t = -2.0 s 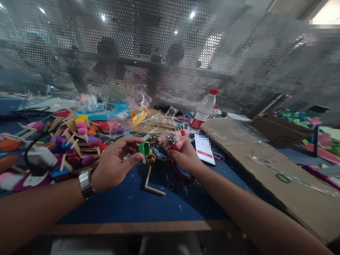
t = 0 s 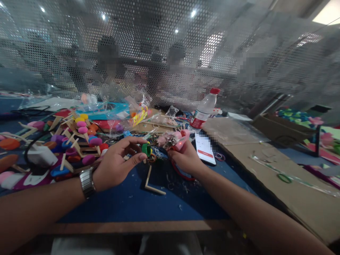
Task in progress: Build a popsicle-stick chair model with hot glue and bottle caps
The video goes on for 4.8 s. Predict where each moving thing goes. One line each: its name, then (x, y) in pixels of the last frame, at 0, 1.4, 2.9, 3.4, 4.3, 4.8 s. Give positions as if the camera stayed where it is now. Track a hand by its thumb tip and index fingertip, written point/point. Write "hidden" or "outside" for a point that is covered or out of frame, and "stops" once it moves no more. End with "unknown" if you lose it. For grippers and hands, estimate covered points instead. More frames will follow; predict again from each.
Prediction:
left hand: (146, 154)/(145, 143) (146, 153)/(146, 142) (142, 144)/(143, 143) (137, 139)/(139, 142) (141, 146)/(142, 148) (141, 146)/(142, 148)

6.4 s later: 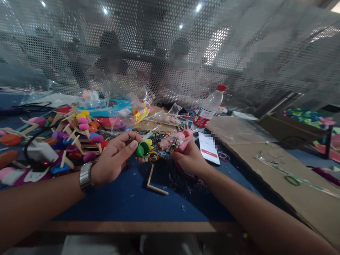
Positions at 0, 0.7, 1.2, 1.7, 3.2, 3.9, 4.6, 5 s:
green bottle cap: (143, 149) (143, 148) (145, 147) (145, 147) (134, 133) (138, 135) (151, 149) (152, 149)
pink hot glue gun: (176, 141) (176, 142) (176, 142) (176, 142) (165, 154) (180, 135) (181, 135) (184, 132)
left hand: (139, 141)/(142, 143) (141, 142)/(142, 141) (141, 143)/(142, 141) (144, 145)/(142, 140) (127, 128)/(135, 133) (135, 129)/(137, 133) (148, 148)/(149, 139) (149, 149)/(149, 140)
right hand: (171, 153)/(173, 149) (170, 154)/(171, 149) (169, 155)/(171, 149) (169, 155)/(171, 149) (159, 172)/(161, 160) (164, 155)/(165, 142) (162, 161)/(168, 150) (165, 156)/(172, 148)

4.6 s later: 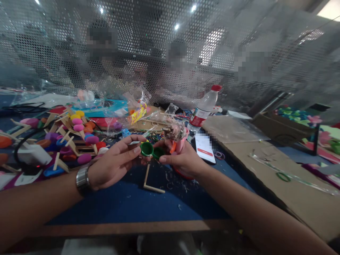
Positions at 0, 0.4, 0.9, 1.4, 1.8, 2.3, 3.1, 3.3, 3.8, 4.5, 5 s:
green bottle cap: (147, 149) (148, 149) (148, 150) (149, 153) (149, 153) (150, 154) (151, 156) stops
pink hot glue gun: (177, 135) (179, 132) (181, 132) (182, 134) (182, 133) (183, 135) (181, 142) (181, 144) (181, 146) stops
left hand: (143, 149)/(145, 140) (144, 149)/(145, 141) (147, 152)/(147, 142) (147, 154)/(148, 145) (149, 155)/(148, 145) (150, 157)/(148, 148) (152, 161)/(150, 150) (153, 162)/(151, 150) (154, 164)/(152, 151) stops
right hand: (158, 161)/(164, 150) (161, 156)/(168, 148) (163, 157)/(171, 146) (164, 159)/(170, 147) (165, 157)/(171, 147) (162, 163)/(169, 149) (157, 167)/(163, 151) (155, 168)/(164, 152) (154, 168)/(163, 155) (154, 173)/(162, 156) (154, 172)/(161, 155)

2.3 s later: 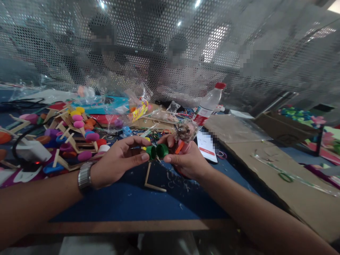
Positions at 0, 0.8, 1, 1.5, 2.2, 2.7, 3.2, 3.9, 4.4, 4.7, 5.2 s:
pink hot glue gun: (186, 133) (184, 140) (184, 142) stops
left hand: (151, 156)/(150, 146) (154, 160)/(152, 148) (154, 161)/(152, 149) (155, 163)/(154, 150) (155, 163)/(153, 150) (155, 163)/(153, 150) (156, 151)/(152, 148) (155, 154)/(152, 147) (154, 156)/(154, 149) stops
right hand: (164, 162)/(171, 147) (159, 165)/(165, 150) (157, 166)/(166, 151) (156, 167)/(165, 154) (156, 172)/(164, 155) (156, 171)/(164, 154) (157, 161)/(167, 152) (157, 167)/(165, 152) stops

